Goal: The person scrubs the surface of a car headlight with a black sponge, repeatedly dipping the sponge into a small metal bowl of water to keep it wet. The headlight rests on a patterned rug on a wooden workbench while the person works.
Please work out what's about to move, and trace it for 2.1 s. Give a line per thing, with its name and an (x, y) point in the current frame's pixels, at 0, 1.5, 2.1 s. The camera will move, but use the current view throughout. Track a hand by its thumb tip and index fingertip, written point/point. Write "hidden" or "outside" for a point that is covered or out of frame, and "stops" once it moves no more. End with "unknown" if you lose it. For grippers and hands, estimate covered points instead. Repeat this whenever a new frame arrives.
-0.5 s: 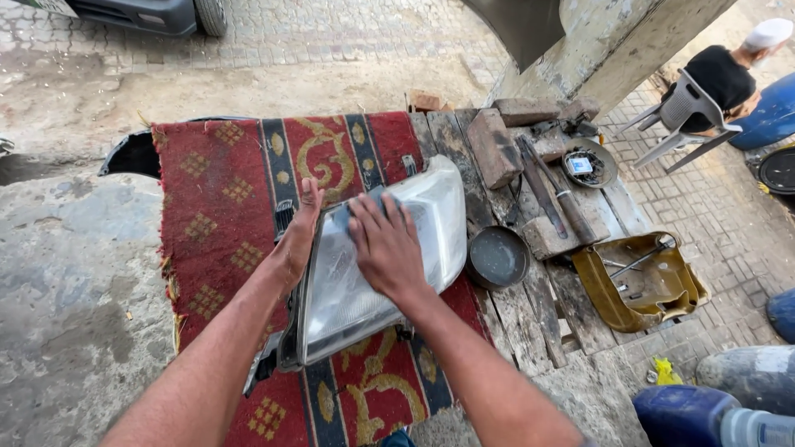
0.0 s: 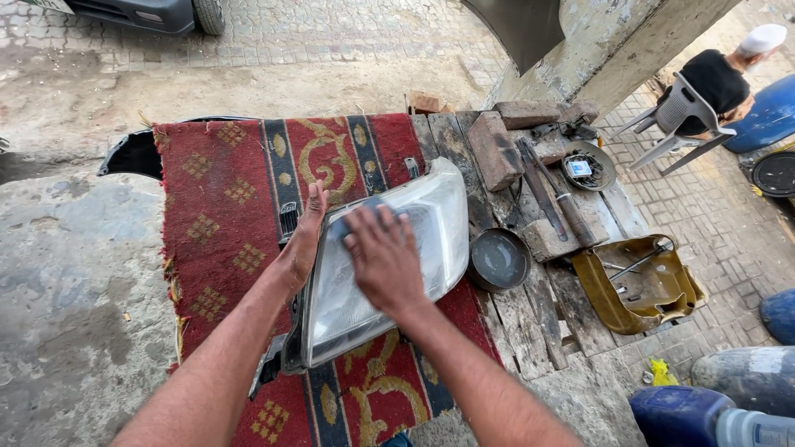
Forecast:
cloudy car headlight: (381, 268) (361, 242) (363, 240)
black sanding sponge: (363, 220) (315, 289) (288, 296)
left hand: (310, 187)/(319, 176) (303, 189)/(312, 193) (303, 192)/(310, 192)
right hand: (346, 237)/(347, 213) (295, 343)/(291, 292) (256, 357)/(263, 301)

